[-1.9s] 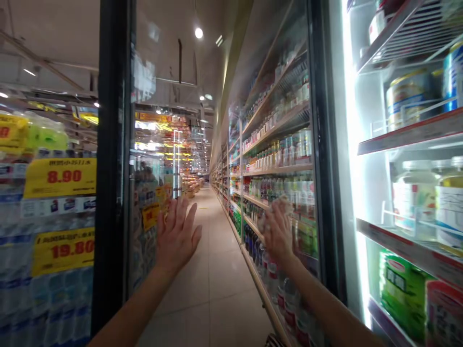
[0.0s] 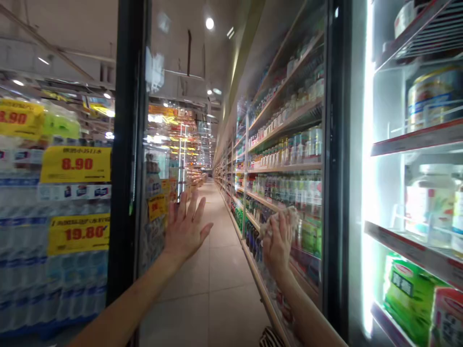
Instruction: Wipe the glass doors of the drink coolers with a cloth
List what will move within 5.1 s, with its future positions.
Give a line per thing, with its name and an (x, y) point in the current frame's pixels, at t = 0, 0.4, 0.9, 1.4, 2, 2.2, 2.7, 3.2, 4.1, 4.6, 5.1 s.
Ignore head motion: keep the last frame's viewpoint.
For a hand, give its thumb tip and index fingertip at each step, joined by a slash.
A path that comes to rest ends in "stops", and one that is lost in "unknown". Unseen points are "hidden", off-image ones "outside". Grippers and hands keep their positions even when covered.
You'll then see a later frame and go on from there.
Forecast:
patterned cleaning cloth: (282, 222) (283, 225) (244, 227) (262, 216) (252, 221) (257, 210) (243, 213) (246, 207) (240, 212) (217, 203) (191, 186)
left hand: (213, 221)/(205, 198) (213, 233)/(209, 209) (212, 234)/(209, 212) (212, 234)/(209, 213) (212, 234)/(209, 212) (212, 235)/(209, 213) (235, 229)/(239, 217) (258, 232)/(254, 212) (239, 236)/(241, 214) (215, 220)/(222, 204) (203, 206)/(206, 186)
right hand: (264, 238)/(264, 220) (267, 240)/(269, 222) (244, 239)/(239, 221) (258, 229)/(253, 212) (250, 235)/(245, 218) (245, 231)/(245, 213) (244, 232)/(254, 209) (268, 214)/(272, 197) (267, 213)/(271, 197) (267, 206)/(271, 190) (267, 206)/(270, 191)

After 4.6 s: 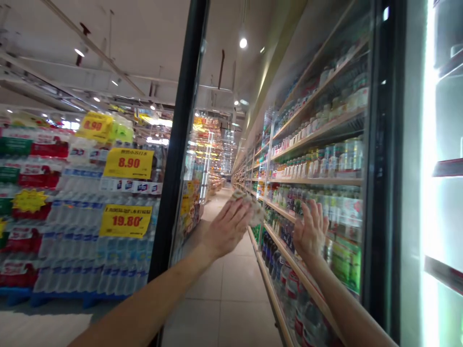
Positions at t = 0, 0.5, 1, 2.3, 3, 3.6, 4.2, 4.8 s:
patterned cleaning cloth: (247, 209) (225, 189) (250, 192) (227, 154) (265, 210) (214, 188) (223, 218) (240, 215)
left hand: (244, 226)/(252, 210) (235, 210)/(239, 192) (257, 215)/(264, 200) (248, 179)/(248, 161) (265, 228)/(275, 211) (234, 217)/(236, 198) (227, 238)/(233, 221) (239, 234)/(246, 217)

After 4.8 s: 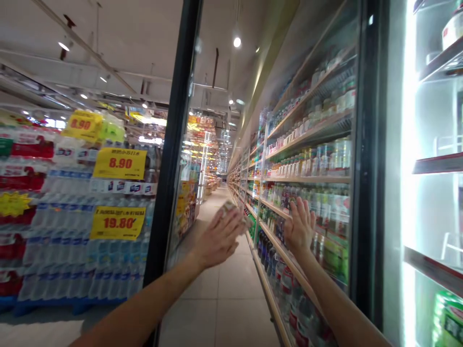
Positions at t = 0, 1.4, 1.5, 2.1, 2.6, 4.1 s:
patterned cleaning cloth: (234, 215) (239, 198) (257, 220) (227, 191) (210, 202) (209, 224)
left hand: (233, 234)/(240, 216) (251, 227)/(255, 210) (256, 238)/(265, 222) (242, 218)/(246, 201) (220, 226)/(225, 209) (220, 249)/(224, 232)

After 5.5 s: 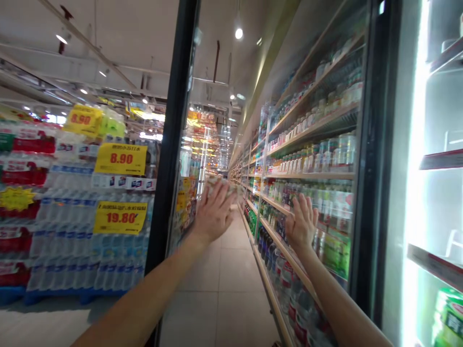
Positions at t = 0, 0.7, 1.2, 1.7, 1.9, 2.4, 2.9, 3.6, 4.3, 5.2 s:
patterned cleaning cloth: (221, 190) (228, 188) (207, 178) (232, 195) (217, 188) (232, 192) (257, 228) (234, 222) (233, 207) (246, 200)
left hand: (238, 217)/(242, 201) (237, 212)/(243, 196) (227, 201)/(228, 184) (234, 214)/(240, 198) (232, 212)/(236, 196) (240, 219)/(245, 204) (255, 243)/(267, 230) (229, 237)/(238, 222) (240, 233)/(246, 216) (245, 217)/(252, 201)

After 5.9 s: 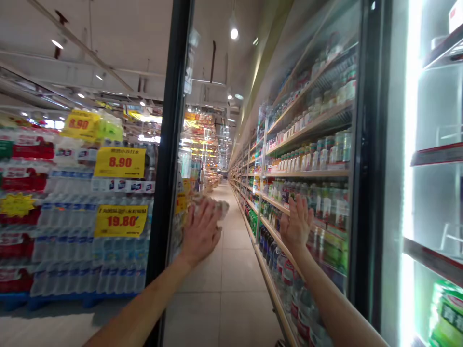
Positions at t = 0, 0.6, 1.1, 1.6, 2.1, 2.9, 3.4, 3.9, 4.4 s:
patterned cleaning cloth: (210, 208) (211, 219) (222, 205) (246, 187) (255, 195) (217, 177) (201, 178) (194, 166) (213, 133)
left hand: (219, 227)/(222, 210) (218, 242)/(224, 226) (230, 232)/(235, 216) (246, 205)/(253, 190) (253, 210)/(264, 199) (228, 195)/(232, 180) (213, 197)/(213, 180) (211, 180)/(208, 163) (235, 152)/(231, 135)

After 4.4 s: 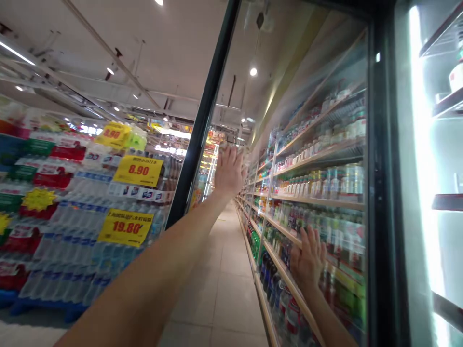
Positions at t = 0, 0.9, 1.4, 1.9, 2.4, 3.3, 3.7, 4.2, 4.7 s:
patterned cleaning cloth: (233, 156) (252, 167) (246, 176) (228, 181) (234, 210) (235, 219) (230, 219) (250, 243) (279, 259)
left hand: (251, 175)/(249, 160) (258, 181)/(260, 166) (258, 197)/(260, 182) (238, 195)/(240, 179) (233, 223)/(239, 206) (240, 237)/(239, 209) (220, 254)/(213, 222) (222, 249)/(217, 225) (220, 263)/(217, 241)
right hand: (296, 245)/(302, 228) (295, 244)/(301, 228) (290, 229)/(297, 212) (283, 208)/(287, 193) (283, 209)/(287, 192) (241, 233)/(240, 212) (222, 235)/(223, 217) (253, 252)/(251, 236) (270, 274)/(269, 255)

